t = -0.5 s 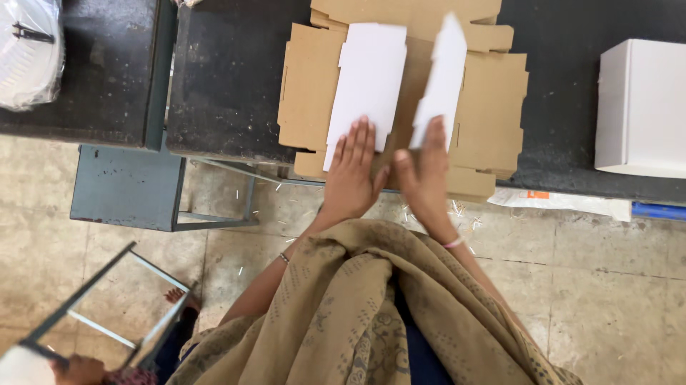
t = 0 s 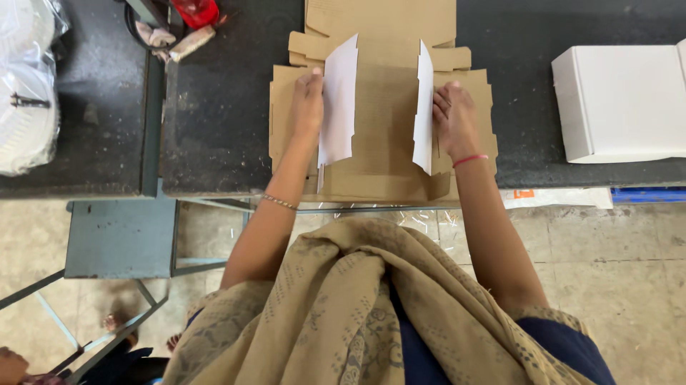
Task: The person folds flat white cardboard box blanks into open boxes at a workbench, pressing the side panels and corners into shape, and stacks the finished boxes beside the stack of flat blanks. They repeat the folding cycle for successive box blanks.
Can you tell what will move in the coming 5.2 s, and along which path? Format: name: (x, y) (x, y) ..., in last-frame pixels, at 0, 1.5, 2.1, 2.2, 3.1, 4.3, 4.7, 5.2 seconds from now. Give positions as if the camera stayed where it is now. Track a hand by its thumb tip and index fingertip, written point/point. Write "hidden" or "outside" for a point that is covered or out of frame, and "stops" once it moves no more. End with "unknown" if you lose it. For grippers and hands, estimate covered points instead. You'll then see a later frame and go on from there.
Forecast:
white and brown cardboard box blank: (379, 109) (376, 122) (379, 128) (382, 128) (397, 121) (401, 110) (405, 108) (412, 103)
left hand: (319, 70)/(316, 75) (228, 149)/(251, 151) (339, 191)/(340, 165) (337, 185)/(338, 161) (312, 29)/(345, 47) (358, 78)/(328, 63) (346, 87)/(325, 69) (387, 167)/(380, 142)
right hand: (457, 78)/(444, 80) (525, 175)/(488, 179) (385, 233)/(383, 212) (386, 228)/(383, 203) (419, 179)/(414, 175) (380, 178)/(386, 178) (358, 170)/(381, 140) (414, 164)/(403, 148)

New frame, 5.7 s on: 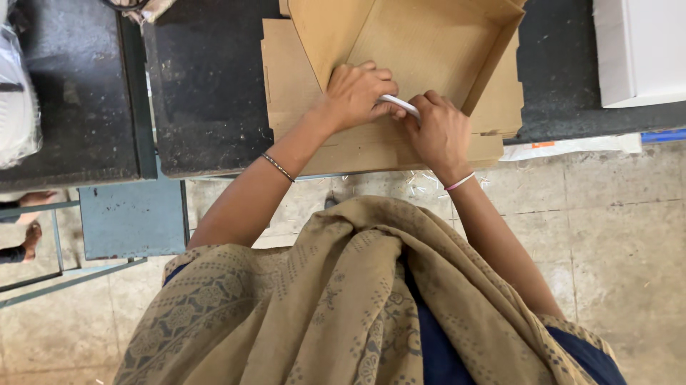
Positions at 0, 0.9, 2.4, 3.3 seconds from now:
white and brown cardboard box blank: (427, 51) (401, 101) (411, 49) (398, 50)
left hand: (401, 116)/(385, 98) (353, 78)/(349, 54) (402, 98)/(390, 86) (422, 116)/(401, 112)
right hand: (405, 114)/(413, 112) (518, 90)/(481, 61) (488, 82)/(476, 79) (427, 121)/(435, 101)

